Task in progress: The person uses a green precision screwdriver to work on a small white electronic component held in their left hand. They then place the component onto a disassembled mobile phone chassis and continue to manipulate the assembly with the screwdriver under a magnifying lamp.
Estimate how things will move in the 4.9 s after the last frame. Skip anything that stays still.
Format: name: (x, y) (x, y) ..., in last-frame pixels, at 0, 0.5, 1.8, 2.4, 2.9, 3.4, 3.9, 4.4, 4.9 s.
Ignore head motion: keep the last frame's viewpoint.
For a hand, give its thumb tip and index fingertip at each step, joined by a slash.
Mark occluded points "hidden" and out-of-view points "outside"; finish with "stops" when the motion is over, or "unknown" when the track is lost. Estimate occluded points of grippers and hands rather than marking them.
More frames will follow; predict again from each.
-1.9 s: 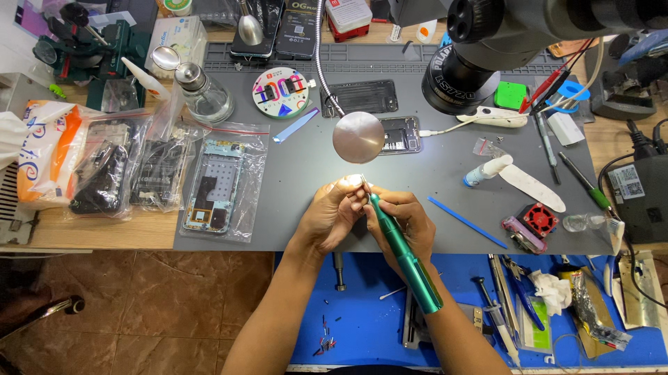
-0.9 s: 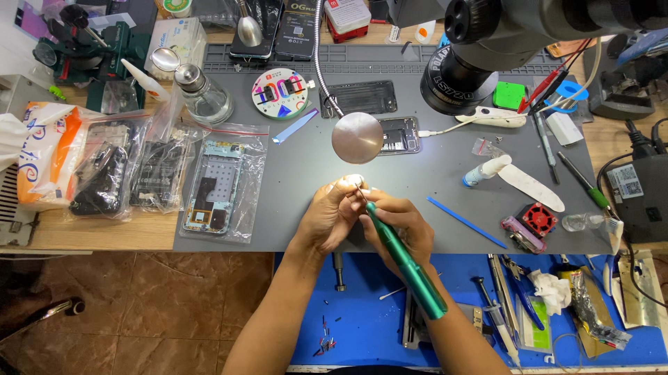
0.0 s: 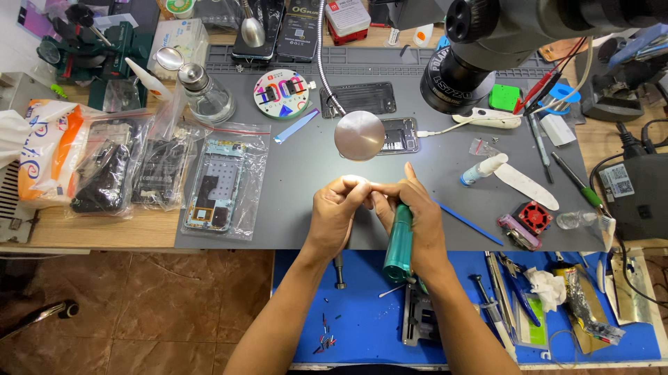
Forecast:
green pen-shaped precision tool: (400, 242) (400, 236) (452, 277) (493, 307) stops
tiny phone component: (371, 186) (380, 187) (367, 179) (369, 181) (384, 186) (385, 189) (386, 193) (388, 197) (378, 196)
left hand: (367, 183)/(372, 187) (378, 190)/(384, 180) (362, 181)/(370, 177) (363, 180)/(371, 179) (334, 174)/(339, 205) (384, 237)/(413, 214) (310, 197)/(337, 222) (392, 203)/(393, 197) (377, 201)/(380, 194)
right hand: (372, 194)/(371, 187) (385, 191)/(386, 188) (447, 290)/(455, 268) (391, 203)/(390, 190) (391, 188)/(385, 186) (365, 271)/(354, 198) (379, 186)/(381, 183) (397, 187)/(390, 192) (380, 199)/(382, 186)

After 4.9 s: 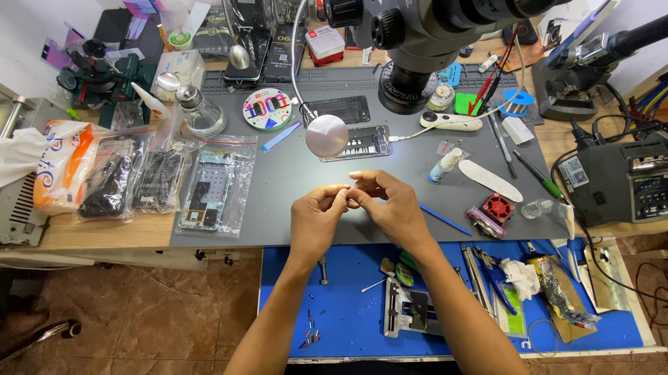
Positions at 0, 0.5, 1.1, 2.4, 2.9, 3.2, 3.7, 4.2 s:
disassembled phone chassis: (358, 143) (358, 143) (360, 140) (342, 153) (337, 151) stops
tiny phone component: (348, 189) (365, 193) (372, 189) (360, 166) (353, 170) (349, 169) (347, 167) hidden
left hand: (347, 193)/(351, 188) (309, 152)/(315, 172) (355, 161)/(351, 129) (342, 150)/(339, 136) (335, 151)/(328, 132) stops
right hand: (349, 190)/(351, 179) (368, 188)/(369, 188) (375, 186)/(372, 183) (363, 170)/(365, 165) (355, 172)/(359, 164) (351, 171)/(354, 165) stops

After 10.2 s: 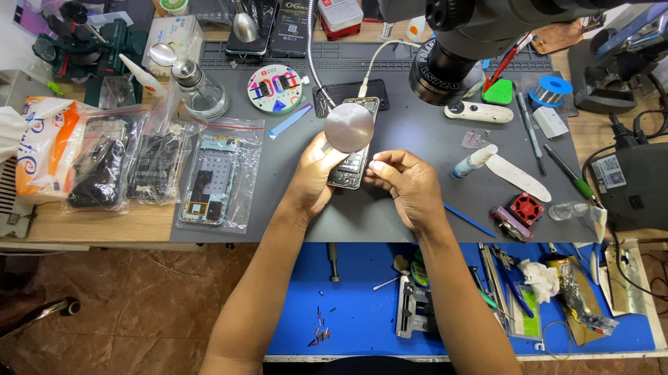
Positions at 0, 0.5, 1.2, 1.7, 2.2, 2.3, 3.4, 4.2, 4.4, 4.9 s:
left hand: (349, 148)/(344, 128) (350, 145)/(339, 124) (353, 146)/(339, 120) (342, 141)/(331, 120) stops

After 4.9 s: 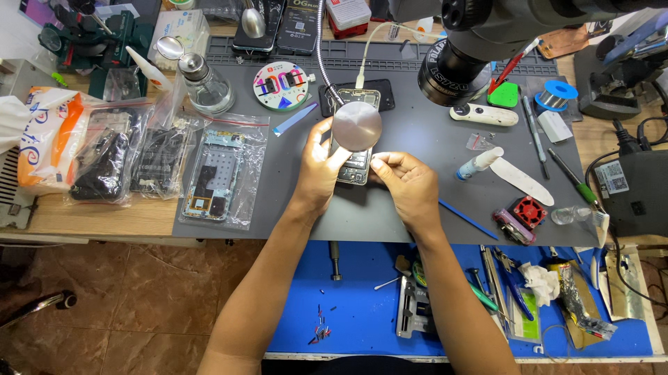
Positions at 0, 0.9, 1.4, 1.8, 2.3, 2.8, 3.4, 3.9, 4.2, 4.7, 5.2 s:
left hand: (352, 143)/(337, 116) (353, 148)/(335, 113) (365, 157)/(363, 144) (369, 158)/(367, 146) (362, 156)/(332, 105) (360, 148)/(344, 116) (364, 149)/(346, 117) (348, 141)/(333, 116) (350, 141)/(334, 116) (360, 145)/(343, 113) (353, 146)/(341, 119)
right hand: (373, 161)/(373, 157) (378, 158)/(373, 158) (383, 154)/(378, 158) (376, 158)/(377, 152) (387, 157)/(383, 157) (382, 160)/(382, 161) (381, 159)/(379, 158) (373, 159)/(371, 149) (374, 162)/(372, 152) (376, 157)/(375, 153) (394, 156)/(394, 158)

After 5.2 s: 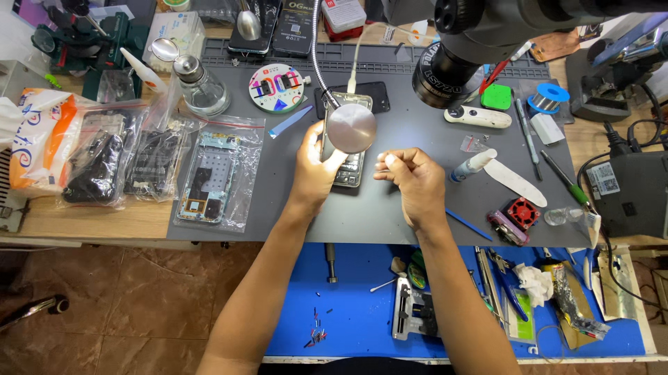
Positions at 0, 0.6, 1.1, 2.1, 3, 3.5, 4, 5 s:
green pen-shaped precision tool: (476, 295) (476, 295) (476, 295) (476, 295) (461, 264) (447, 231) (431, 218) (403, 204)
disassembled phone chassis: (347, 142) (356, 164) stops
tiny phone component: (383, 157) (385, 157) (385, 163) (359, 174) (348, 161) (351, 172) (354, 175) (376, 192)
left hand: (348, 148)/(336, 121) (364, 168)/(354, 149) (372, 181)/(345, 130) (356, 174)/(352, 171) (342, 168)/(343, 159) (345, 171)/(349, 167) (349, 175)/(351, 169) (374, 194)/(374, 188)
right hand: (389, 158)/(389, 160) (389, 162)/(390, 154) (391, 166)/(403, 148) (478, 219)/(471, 210) (451, 269)/(445, 248) (435, 231)/(434, 207) (423, 214)/(423, 208) (380, 199)/(385, 195)

